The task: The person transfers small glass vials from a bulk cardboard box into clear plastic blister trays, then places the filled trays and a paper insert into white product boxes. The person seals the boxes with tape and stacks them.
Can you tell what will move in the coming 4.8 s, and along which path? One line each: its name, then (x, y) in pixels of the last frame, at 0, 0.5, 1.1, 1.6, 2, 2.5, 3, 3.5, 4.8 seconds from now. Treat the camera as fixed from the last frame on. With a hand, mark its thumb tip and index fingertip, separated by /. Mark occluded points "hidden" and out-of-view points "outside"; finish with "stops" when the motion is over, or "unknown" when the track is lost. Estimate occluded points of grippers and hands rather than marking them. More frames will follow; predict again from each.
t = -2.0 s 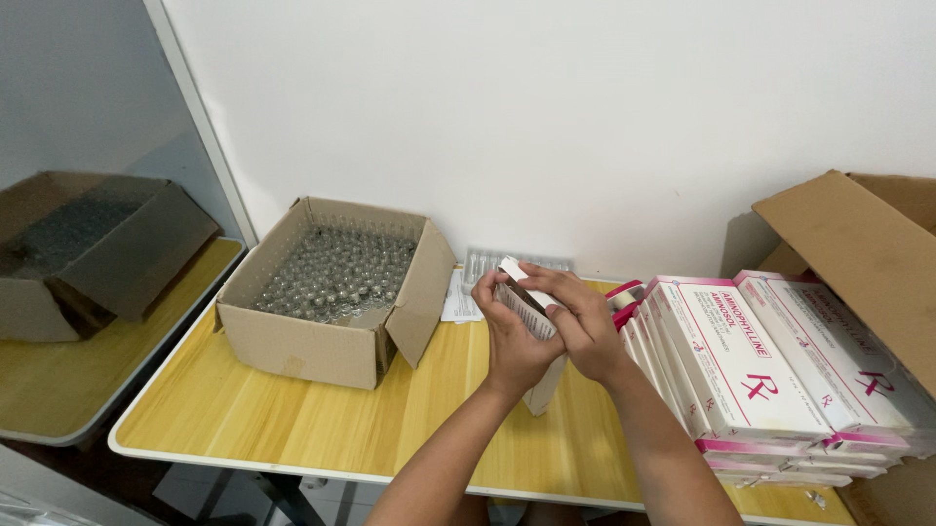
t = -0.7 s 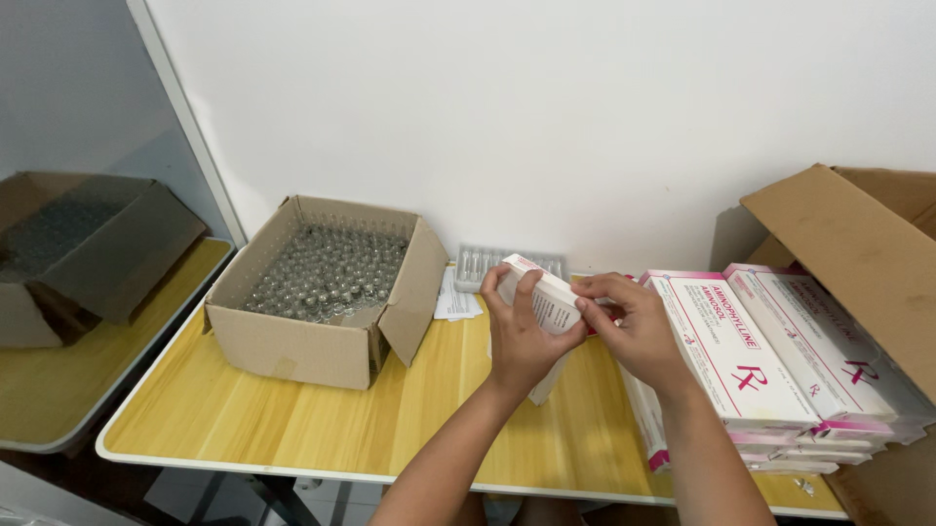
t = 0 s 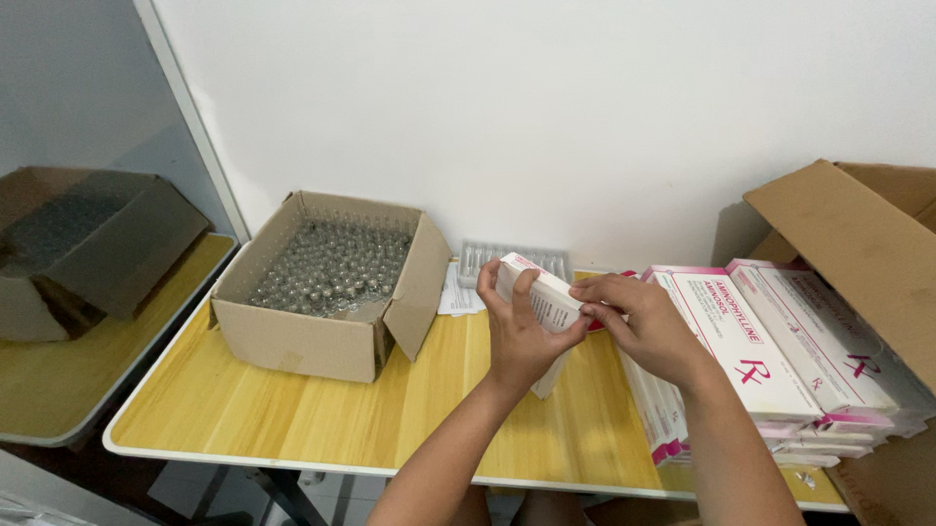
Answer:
left hand: (586, 319)/(535, 269) (586, 320)/(558, 289) (596, 321)/(559, 288) (591, 318)/(557, 282) (596, 317)/(562, 280) (593, 312)/(559, 277) (593, 311)/(559, 277) (594, 311)/(563, 279) (597, 301)/(569, 270)
right hand: (590, 308)/(578, 299) (587, 305)/(577, 295) (597, 299)/(585, 293) (601, 307)/(590, 288) (605, 308)/(587, 288) (600, 289)/(594, 280) (596, 303)/(585, 293) (591, 293)/(587, 287) (604, 283)/(612, 272)

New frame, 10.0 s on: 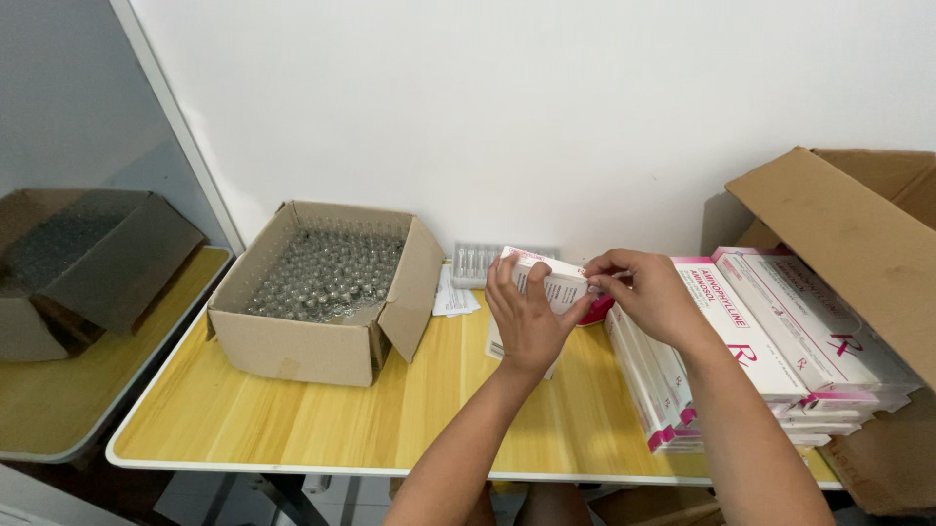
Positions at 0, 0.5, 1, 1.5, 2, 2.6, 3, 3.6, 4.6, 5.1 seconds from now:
white and pink medicine box: (535, 308) (535, 309) (539, 308) (537, 306) (540, 306) (538, 305) (538, 306) (543, 312) (541, 316) (552, 277)
left hand: (590, 296)/(544, 264) (587, 294)/(541, 264) (591, 295)/(544, 261) (591, 294)/(551, 266) (591, 296)/(566, 274) (590, 299)/(583, 280) (590, 299)/(576, 276) (535, 268)/(512, 242) (519, 327)/(501, 311) (524, 270)/(576, 266)
right hand: (595, 278)/(589, 271) (598, 284)/(587, 274) (610, 285)/(586, 272) (605, 278)/(588, 269) (603, 279)/(588, 273) (599, 281)/(586, 274) (599, 290)/(581, 283) (584, 297)/(584, 289) (535, 349)/(546, 331) (572, 364)/(585, 326)

